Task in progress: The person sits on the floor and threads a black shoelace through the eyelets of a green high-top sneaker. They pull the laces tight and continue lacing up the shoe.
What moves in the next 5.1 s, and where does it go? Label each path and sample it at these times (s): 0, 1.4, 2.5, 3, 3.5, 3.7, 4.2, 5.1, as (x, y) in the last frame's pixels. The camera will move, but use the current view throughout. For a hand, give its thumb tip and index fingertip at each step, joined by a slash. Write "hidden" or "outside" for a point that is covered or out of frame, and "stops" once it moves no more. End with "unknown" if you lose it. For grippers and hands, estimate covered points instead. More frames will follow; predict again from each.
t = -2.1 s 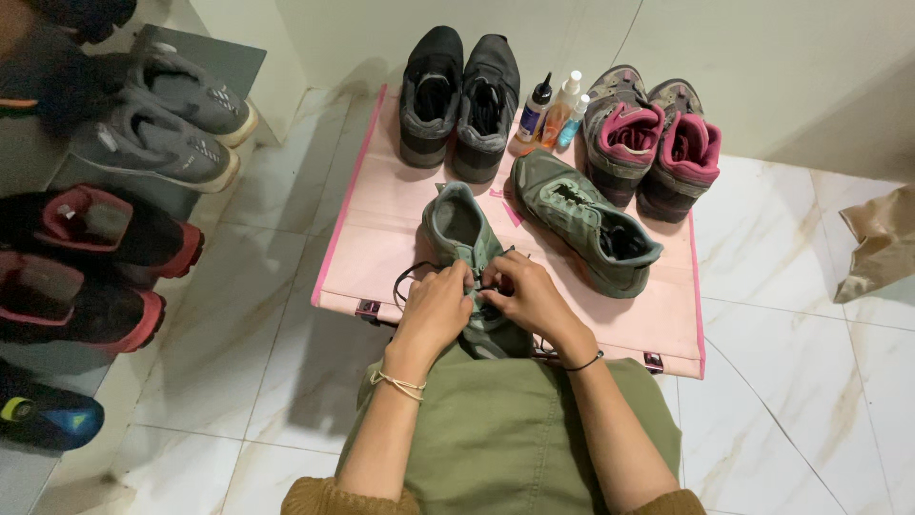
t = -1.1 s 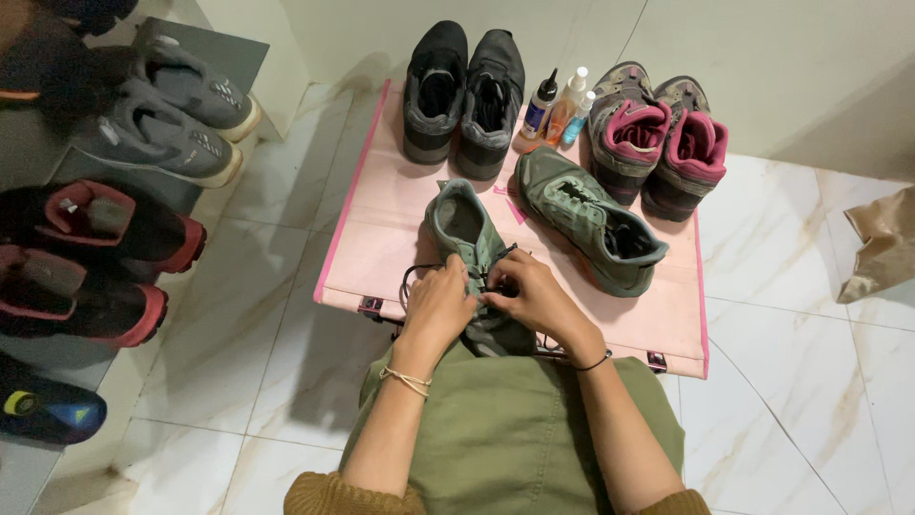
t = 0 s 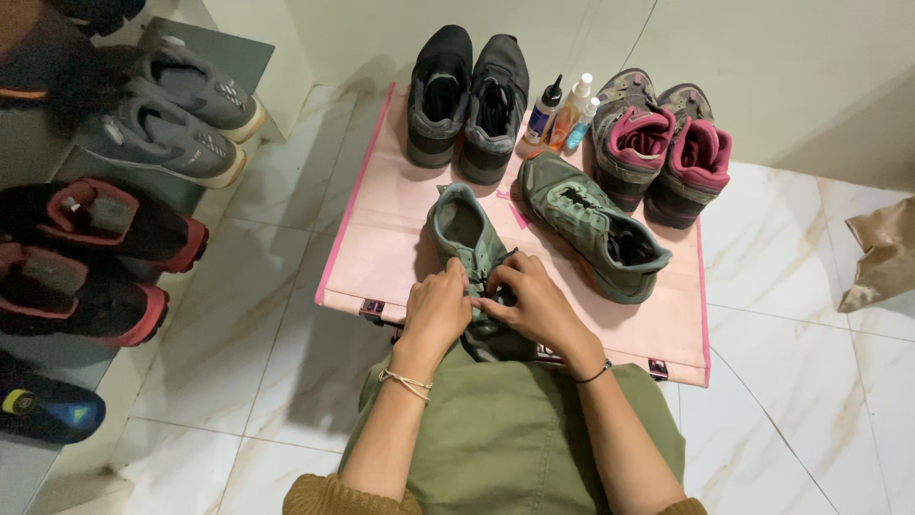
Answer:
left hand: (467, 299)/(461, 287) (475, 301)/(462, 286) (428, 271)/(423, 268) (482, 296)/(477, 281) (473, 308)/(471, 279) stops
right hand: (482, 304)/(491, 293) (484, 305)/(494, 293) (496, 297)/(510, 292) (492, 299)/(502, 291) (492, 307)/(503, 293) (486, 304)/(499, 299) (497, 307)/(507, 303) (497, 310)/(506, 300)

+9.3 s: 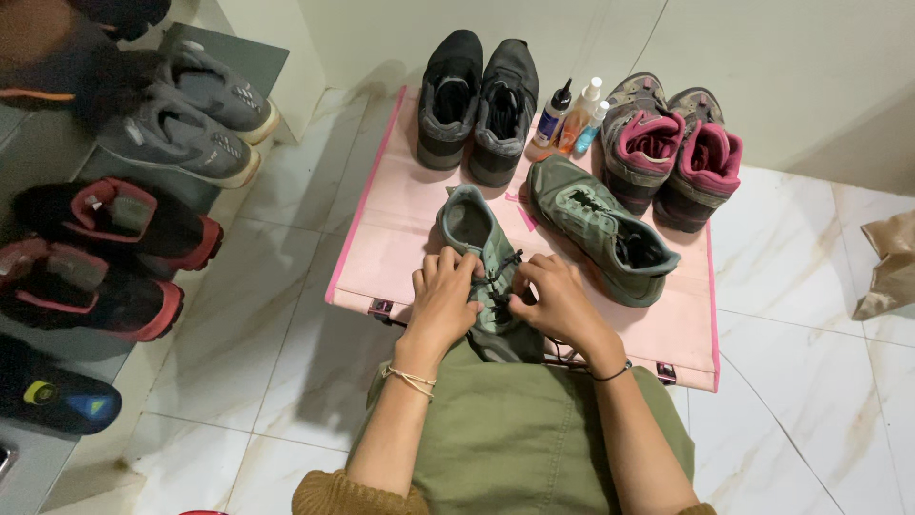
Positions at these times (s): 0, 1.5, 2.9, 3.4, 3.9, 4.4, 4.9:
left hand: (479, 307)/(476, 279) (480, 307)/(477, 278) (485, 307)/(483, 288) (487, 286)/(497, 269) (483, 293)/(499, 265) stops
right hand: (511, 302)/(521, 299) (497, 301)/(502, 296) (510, 288)/(519, 287) (494, 296)/(509, 294) (501, 298)/(507, 290) (500, 293)/(509, 296) (501, 297)/(510, 298)

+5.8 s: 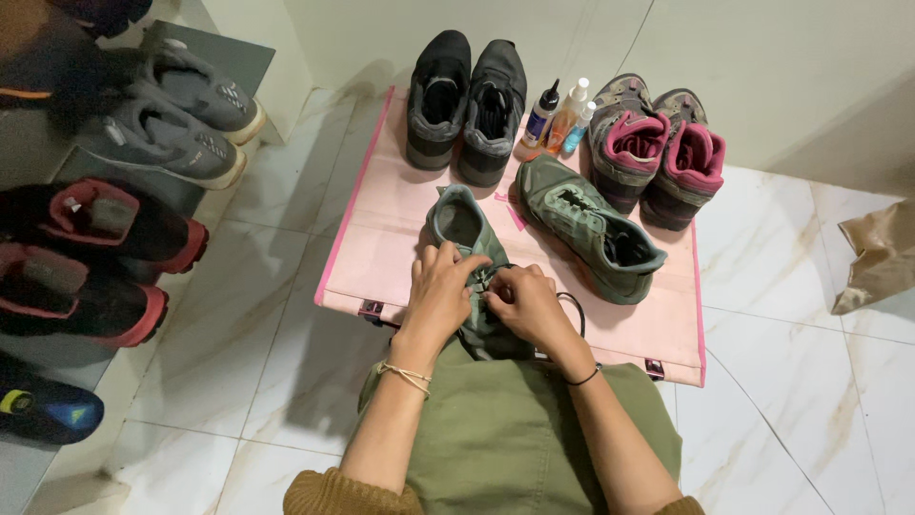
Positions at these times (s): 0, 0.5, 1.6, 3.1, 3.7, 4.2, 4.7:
right hand: (485, 299)/(492, 298) (492, 295)/(500, 299) (491, 304)/(503, 298) (487, 300)/(496, 294) (502, 317)/(507, 317) (492, 326)/(501, 329) (487, 315)/(500, 316)

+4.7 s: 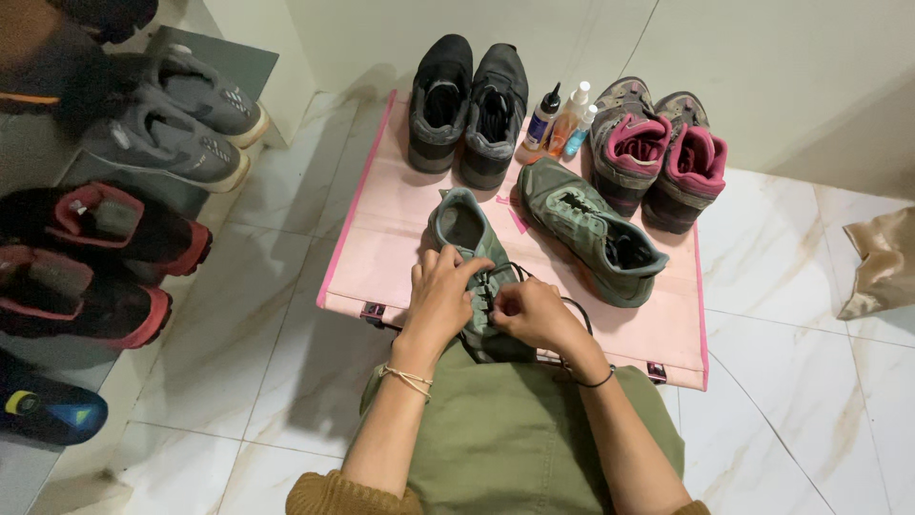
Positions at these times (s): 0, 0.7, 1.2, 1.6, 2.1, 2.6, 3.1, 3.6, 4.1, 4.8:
green sneaker: (478, 276) (480, 277) (479, 276) (478, 277) (480, 278) (480, 277) (482, 276) (482, 279) (481, 277) (497, 275)
black shoelace: (492, 299) (494, 302) (491, 297) (488, 298) (490, 301) (497, 305) (497, 298) (542, 290) (453, 275) (404, 247)
left hand: (471, 297)/(488, 268) (469, 296)/(487, 267) (470, 298)/(488, 268) (471, 298)/(487, 269) (471, 297)/(487, 268) (471, 298)/(489, 269) (477, 293)/(489, 277) (509, 282)/(510, 277) (408, 229)/(419, 236) (272, 210)/(269, 217)
right hand: (490, 316)/(502, 317) (501, 330)/(511, 329) (501, 313)/(504, 309) (490, 306)/(501, 303) (495, 308)/(506, 308) (511, 303)/(515, 304) (502, 312)/(506, 302) (588, 234)/(566, 257) (496, 305)/(485, 278) (577, 231)/(557, 254)

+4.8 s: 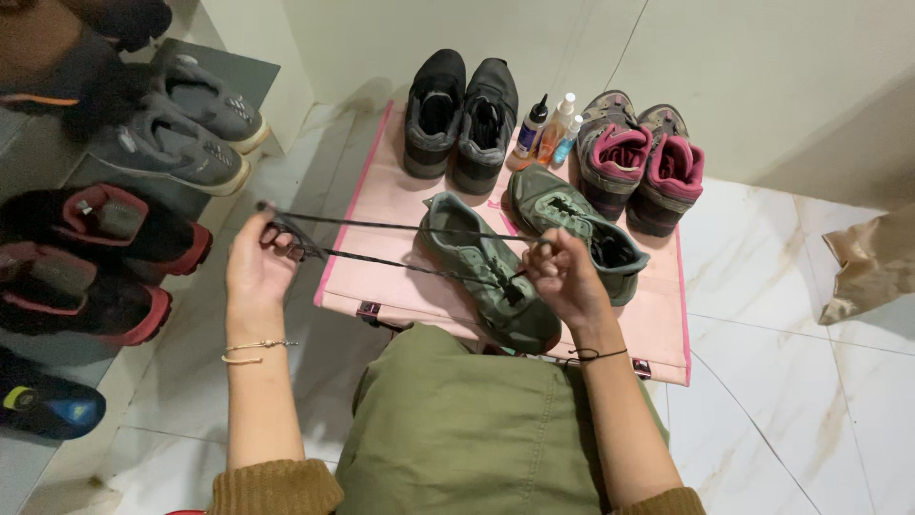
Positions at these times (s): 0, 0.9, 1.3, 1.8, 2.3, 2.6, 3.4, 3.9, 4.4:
black shoelace: (400, 246) (464, 264) (512, 288) (499, 277) (489, 282) (491, 282) (490, 295) stops
left hand: (274, 210)/(270, 217) (505, 298)/(509, 283) (493, 301)/(504, 280) (483, 296)/(486, 297) (478, 295)/(483, 299) (479, 296)/(485, 295) (475, 313)/(482, 283) (470, 311)/(476, 279) (469, 309)/(476, 277)
right hand: (564, 230)/(546, 253) (672, 243)/(703, 243) (580, 242)/(571, 231) (531, 279)/(527, 263) (497, 305)/(501, 299) (500, 310)/(503, 303) (500, 316)/(503, 312) stops

